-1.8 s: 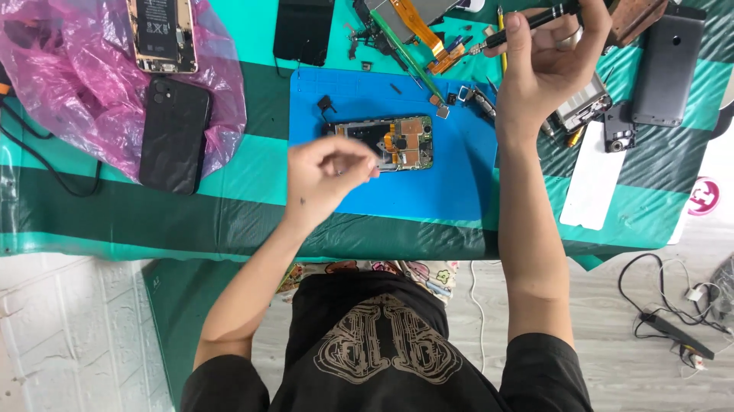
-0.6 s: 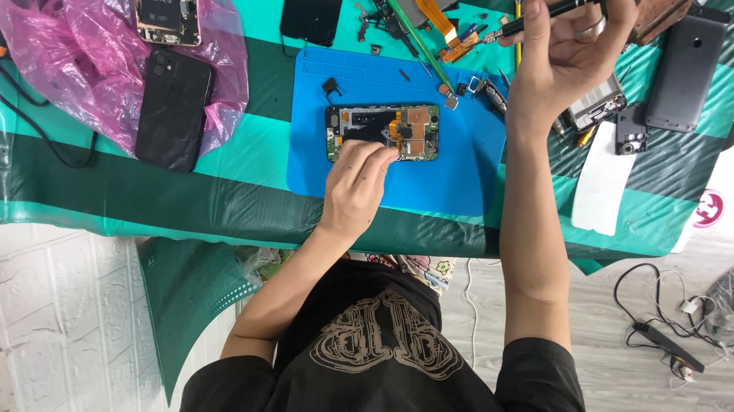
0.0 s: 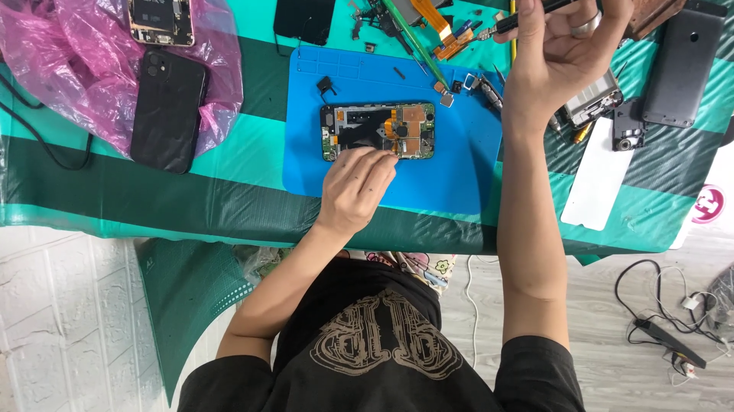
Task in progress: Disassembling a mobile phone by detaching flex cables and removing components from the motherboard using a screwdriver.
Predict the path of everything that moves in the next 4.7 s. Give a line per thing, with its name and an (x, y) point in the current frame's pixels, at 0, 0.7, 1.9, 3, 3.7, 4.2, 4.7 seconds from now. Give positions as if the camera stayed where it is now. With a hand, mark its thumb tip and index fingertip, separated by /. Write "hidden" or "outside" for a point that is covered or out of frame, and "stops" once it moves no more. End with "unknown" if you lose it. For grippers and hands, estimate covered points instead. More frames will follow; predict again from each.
black precision screwdriver: (532, 14) (527, 15) (516, 18) (514, 16) (514, 12) (509, 19) (509, 20)
left hand: (396, 162)/(394, 158) (399, 157)/(404, 148) (403, 151)/(394, 150) (408, 157)/(403, 152) (412, 153)/(409, 149) (401, 157)/(395, 155) (396, 153)/(395, 144)

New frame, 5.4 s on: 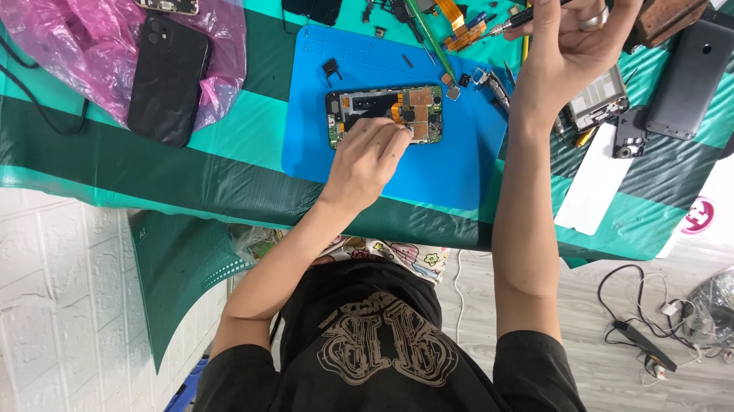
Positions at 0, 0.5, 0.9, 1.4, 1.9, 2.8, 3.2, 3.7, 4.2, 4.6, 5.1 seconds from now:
black precision screwdriver: (525, 17) (525, 17) (522, 17) (522, 17) (521, 18) (518, 22) (518, 23) (521, 22) (540, 9) stops

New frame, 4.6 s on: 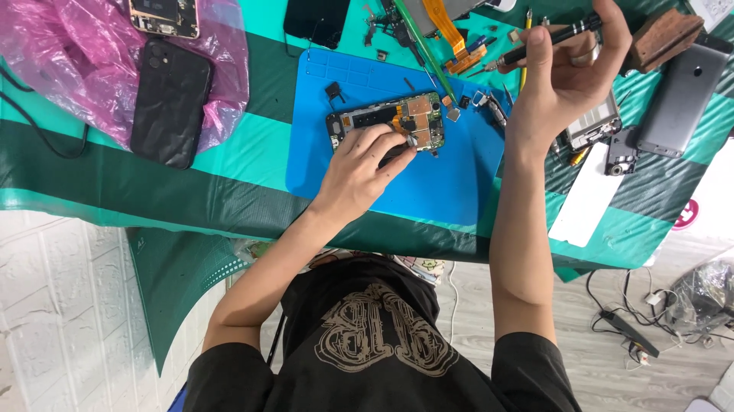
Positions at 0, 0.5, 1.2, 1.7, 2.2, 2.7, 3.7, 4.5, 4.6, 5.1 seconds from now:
left hand: (393, 150)/(414, 147) (393, 153)/(410, 149) (394, 154)/(411, 147) (392, 153)/(411, 146) (417, 147)/(410, 146) (414, 149)/(411, 138) (412, 152)/(412, 142) (412, 150)/(410, 145) (411, 150)/(410, 143) (415, 156)/(412, 146)

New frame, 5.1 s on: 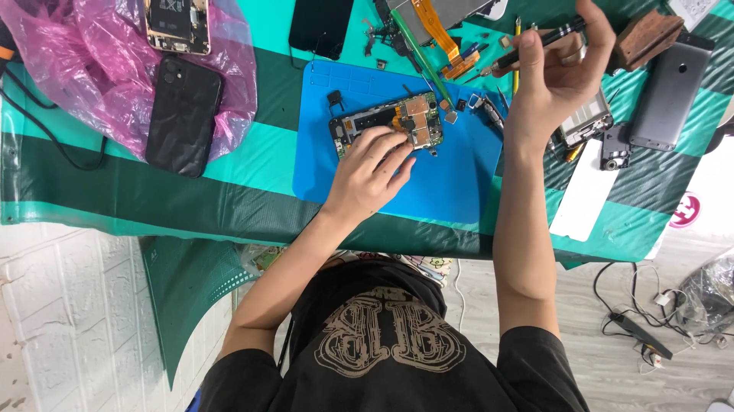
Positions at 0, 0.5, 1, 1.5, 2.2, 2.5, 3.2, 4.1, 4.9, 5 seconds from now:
black precision screwdriver: (533, 48) (521, 48) (471, 83) (421, 101) (426, 97) (422, 98) (419, 104) (416, 106) (421, 105) (422, 105)
opened phone with exposed motherboard: (385, 128) (387, 125) (390, 114) (388, 115) (394, 113) stops
left hand: (415, 156)/(411, 146) (402, 154)/(409, 78) (403, 147)/(427, 72) (404, 146)/(427, 81) (404, 136)/(396, 123) stops
right hand: (533, 37)/(579, 12) (518, 35)/(563, 13) (456, 84)/(487, 56) (415, 110)/(433, 107) (411, 101)/(421, 99) (408, 101)/(419, 100) (408, 111)/(416, 110) (407, 113)/(419, 110) (414, 110)/(419, 96) (417, 113)/(427, 96)

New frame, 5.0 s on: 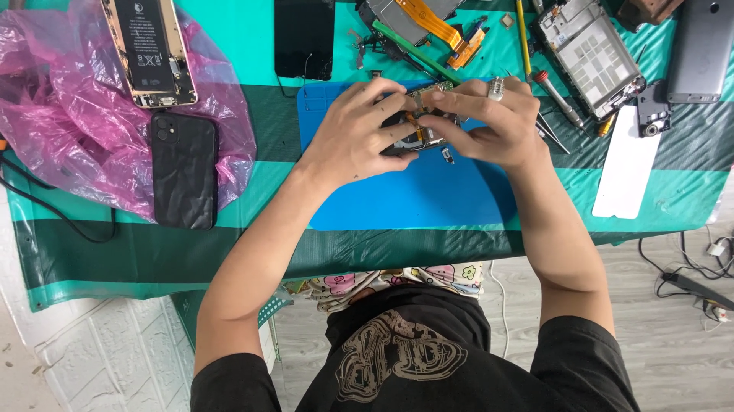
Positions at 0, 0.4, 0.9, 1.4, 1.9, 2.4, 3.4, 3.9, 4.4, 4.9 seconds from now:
right hand: (426, 119)/(435, 100) (428, 118)/(436, 105) (428, 121)/(428, 105) (415, 124)/(432, 103) (414, 126)/(424, 104) (426, 123)/(424, 107) (419, 119)/(426, 108) (413, 129)/(433, 107) stops

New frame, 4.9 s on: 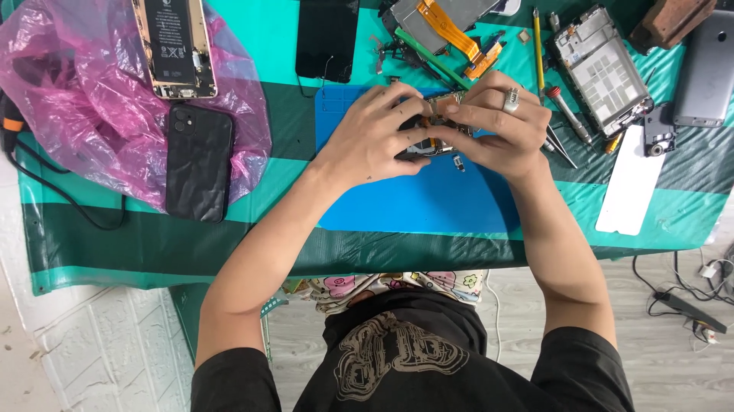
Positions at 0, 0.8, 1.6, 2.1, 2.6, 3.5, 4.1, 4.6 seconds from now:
black precision screwdriver: (442, 118) (437, 119) (488, 68) (520, 51) (443, 96) (439, 95) (480, 76) (489, 75)
opened phone with exposed motherboard: (411, 127) (411, 127) (415, 142) (411, 148) stops
left hand: (432, 159)/(427, 131) (433, 150)/(422, 134) (427, 186)/(403, 131) (297, 367)/(301, 310) outside/(336, 403) (303, 41)/(292, 33) (383, 86)/(392, 72) (427, 110)/(424, 88)
right hand: (427, 135)/(449, 111) (430, 124)/(433, 116) (472, 70)/(499, 46) (506, 53)/(533, 27) (428, 96)/(451, 76) (425, 99)/(450, 92) (484, 72)/(515, 63) (501, 68)/(534, 53)

